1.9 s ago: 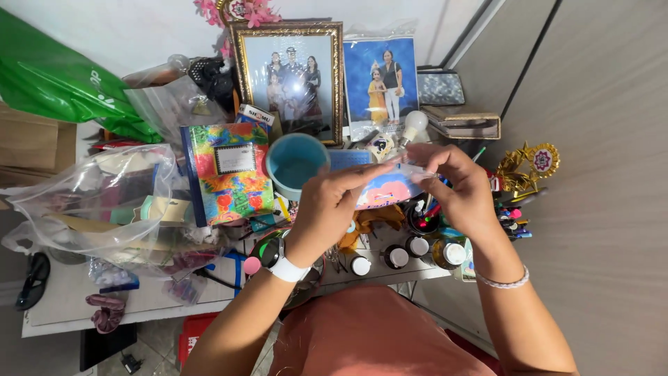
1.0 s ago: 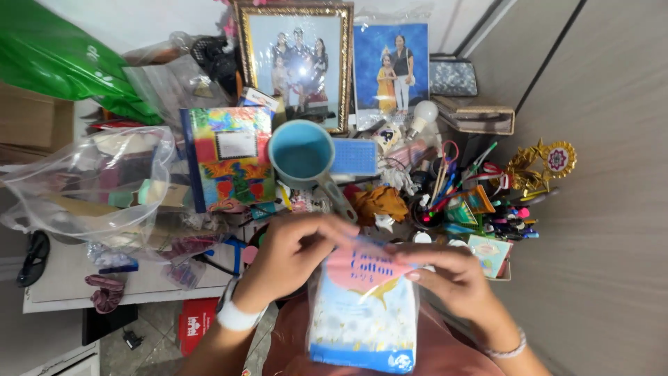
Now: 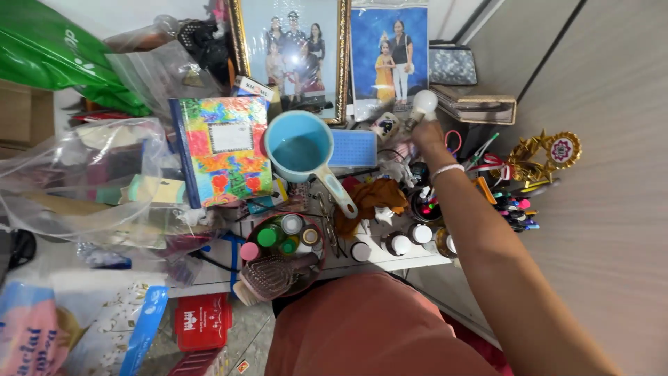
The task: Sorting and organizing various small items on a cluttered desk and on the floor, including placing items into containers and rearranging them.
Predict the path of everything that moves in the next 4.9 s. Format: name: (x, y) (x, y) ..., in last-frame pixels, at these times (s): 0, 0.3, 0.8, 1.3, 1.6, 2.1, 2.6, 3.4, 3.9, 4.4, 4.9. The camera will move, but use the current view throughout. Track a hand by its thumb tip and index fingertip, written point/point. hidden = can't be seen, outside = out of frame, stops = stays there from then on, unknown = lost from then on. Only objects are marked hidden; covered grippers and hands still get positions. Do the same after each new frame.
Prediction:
facial cotton pack: (73, 329) (174, 315) (212, 246) (206, 257) (201, 271) stops
cream ceramic cup: (386, 126) (386, 126) (386, 126) (386, 126) (391, 120) (399, 108) (395, 110) (259, 246) (35, 350) (89, 291) (113, 279)
large clear zip bag of packets: (89, 188) (89, 188) (89, 188) (89, 188) (89, 188) (89, 188) (89, 188) (89, 188) (95, 202) (182, 210) (191, 243)
white light bulb: (424, 103) (423, 105) (408, 98) (406, 104) stops
left hand: (72, 277)/(48, 277) (170, 335)/(158, 325) (213, 269)/(202, 264) (204, 278)/(179, 277) (204, 284)/(161, 292) (212, 292)/(143, 300) (196, 316)/(131, 336) (185, 340)/(144, 330) (72, 343)/(9, 337) (110, 287)/(80, 273) (136, 272)/(116, 263)
right hand: (421, 132)/(422, 127) (410, 135)/(414, 136) (433, 124)/(428, 116) (406, 138)/(396, 122) (389, 142)/(376, 120) (396, 126)/(401, 92) (413, 108)/(399, 92) (280, 265)/(270, 258) (33, 187)/(30, 189) (155, 241)/(157, 233) (182, 263)/(179, 275)

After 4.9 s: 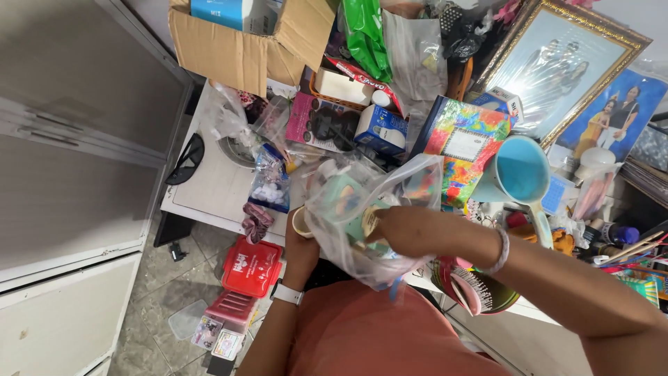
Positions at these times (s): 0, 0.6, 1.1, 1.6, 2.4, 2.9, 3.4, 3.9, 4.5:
cream ceramic cup: (303, 221) (308, 200) (314, 175) (319, 188) (319, 191) (317, 168) (307, 182) (320, 179) (317, 175)
large clear zip bag of packets: (365, 214) (393, 154) (473, 148) (478, 183) (432, 179) (418, 177) (402, 168) (396, 170) (392, 168)
white paper slip: hidden hidden hidden (448, 134) (411, 157) (379, 178) (377, 202) (372, 191) (368, 187)
left hand: (328, 225)/(310, 208) (338, 202)/(318, 182) (345, 180)/(326, 157) (336, 190)/(330, 163) (350, 195)/(321, 171) (347, 172)/(321, 154) (335, 193)/(308, 168) (341, 183)/(318, 171) (338, 176)/(314, 169)
right hand: (392, 238)/(367, 244) (383, 158)/(369, 152) (414, 139)/(380, 71) (442, 208)/(430, 200) (417, 194)/(410, 142) (388, 216)/(380, 194) (388, 197)/(365, 178) (367, 187)/(366, 178) (366, 185)/(347, 173)

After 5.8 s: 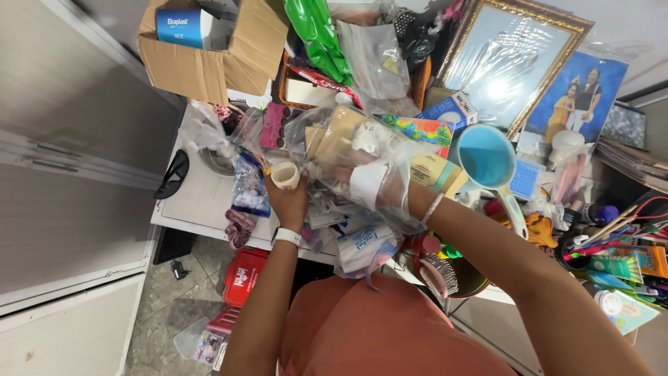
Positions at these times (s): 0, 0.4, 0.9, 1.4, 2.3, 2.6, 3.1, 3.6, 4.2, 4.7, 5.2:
cream ceramic cup: (285, 175) (285, 185) (415, 230) (377, 212) (390, 210) (402, 224) (560, 292) (601, 311) (617, 303) (620, 298) (624, 292)
small painted ceramic jar: hidden (436, 171) (445, 167) (531, 142) (518, 166) (512, 176) (616, 311) (653, 324) (638, 293) (645, 318) (610, 311)
white paper slip: (366, 184) (410, 175) (478, 162) (478, 162) (438, 153) hidden hidden hidden hidden hidden hidden
left hand: (307, 171)/(278, 168) (310, 184)/(275, 176) (408, 229)/(416, 206) (391, 200)/(382, 183) (396, 206)/(396, 181) (415, 212)/(403, 195) (583, 305)/(576, 273) (637, 332)/(626, 292) (648, 328)/(633, 274) (620, 326)/(628, 293) (632, 348)/(623, 295)
right hand: (347, 175)/(341, 159) (441, 192)/(428, 154) (432, 187)/(435, 170) (512, 149)/(511, 142) (470, 175)/(451, 166) (531, 156)/(495, 138) (628, 357)/(655, 297) (666, 367)/outside (663, 344)/outside (651, 351)/outside (613, 292)/(622, 279)

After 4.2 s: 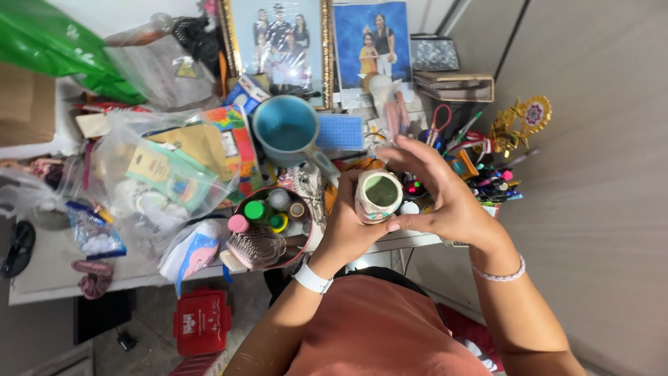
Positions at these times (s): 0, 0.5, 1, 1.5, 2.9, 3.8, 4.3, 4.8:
cream ceramic cup: (367, 209) (358, 203) (348, 196) (337, 189) hidden hidden (366, 178) (366, 173)
small painted ceramic jar: (380, 193) (399, 214) (346, 219) (354, 179) (370, 151) (375, 171) (376, 140) (351, 132)
orange cloth: (122, 142) (122, 142) (122, 142) (429, 135) (405, 173) (397, 179) (443, 139) (469, 150)
left hand: (396, 221)/(371, 178) (402, 230)/(390, 197) (373, 245)/(353, 199) (375, 193)/(354, 155) (383, 169)/(366, 126) (396, 197)/(383, 149) (368, 135)/(389, 123) (319, 131)/(373, 131)
right hand: (386, 230)/(399, 136) (395, 241)/(401, 223) (416, 202)/(419, 187) (446, 142)/(449, 133) (409, 160)/(382, 165) (392, 175)/(392, 182) (494, 170)/(473, 140) (522, 172)/(516, 158)

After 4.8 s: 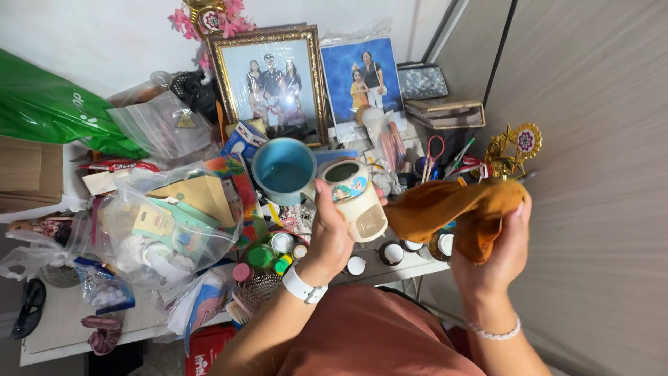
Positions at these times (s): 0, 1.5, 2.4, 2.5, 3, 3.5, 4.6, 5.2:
cream ceramic cup: (364, 218) outside outside outside hidden hidden outside outside
small painted ceramic jar: (345, 180) outside outside outside hidden hidden outside outside
orange cloth: (459, 211) outside outside outside (235, 373) (240, 366) outside (434, 163)
left hand: (315, 183)/(367, 175) outside outside outside outside outside outside (318, 351)/(320, 352)
right hand: (520, 206)/(512, 191) outside outside outside outside/(235, 375) (240, 367)/(241, 371) outside (446, 148)/(452, 150)

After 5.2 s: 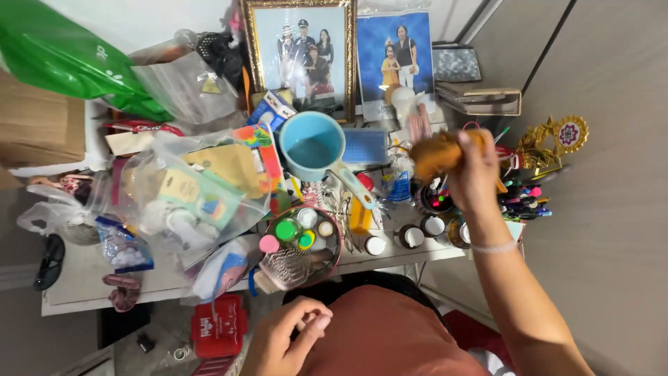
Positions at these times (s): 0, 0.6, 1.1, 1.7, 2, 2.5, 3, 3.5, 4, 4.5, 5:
orange cloth: (447, 155) (364, 133) stops
small red and white gadget: (365, 182) (365, 182) (385, 178) (613, 202) (534, 225) (595, 251) (587, 259) (579, 203) (547, 271) (541, 280) (500, 238)
left hand: (324, 322)/(325, 323) (306, 267)/(311, 264) (317, 257)/(322, 254) (342, 251)/(347, 248) (346, 254)/(351, 252) (392, 255)/(394, 243) (523, 222)/(556, 204) (536, 208)/(545, 206) (519, 257)/(535, 255) (523, 277)/(528, 259) (536, 310)/(535, 312)
right hand: (461, 140)/(466, 143) (377, 191)/(372, 188) (382, 192)/(389, 177) (603, 213)/(610, 204) (540, 237)/(554, 216) (567, 258)/(590, 250) (570, 257)/(589, 250) (566, 202)/(583, 190) (539, 271)/(552, 268) (540, 289)/(550, 285) (506, 241)/(518, 230)

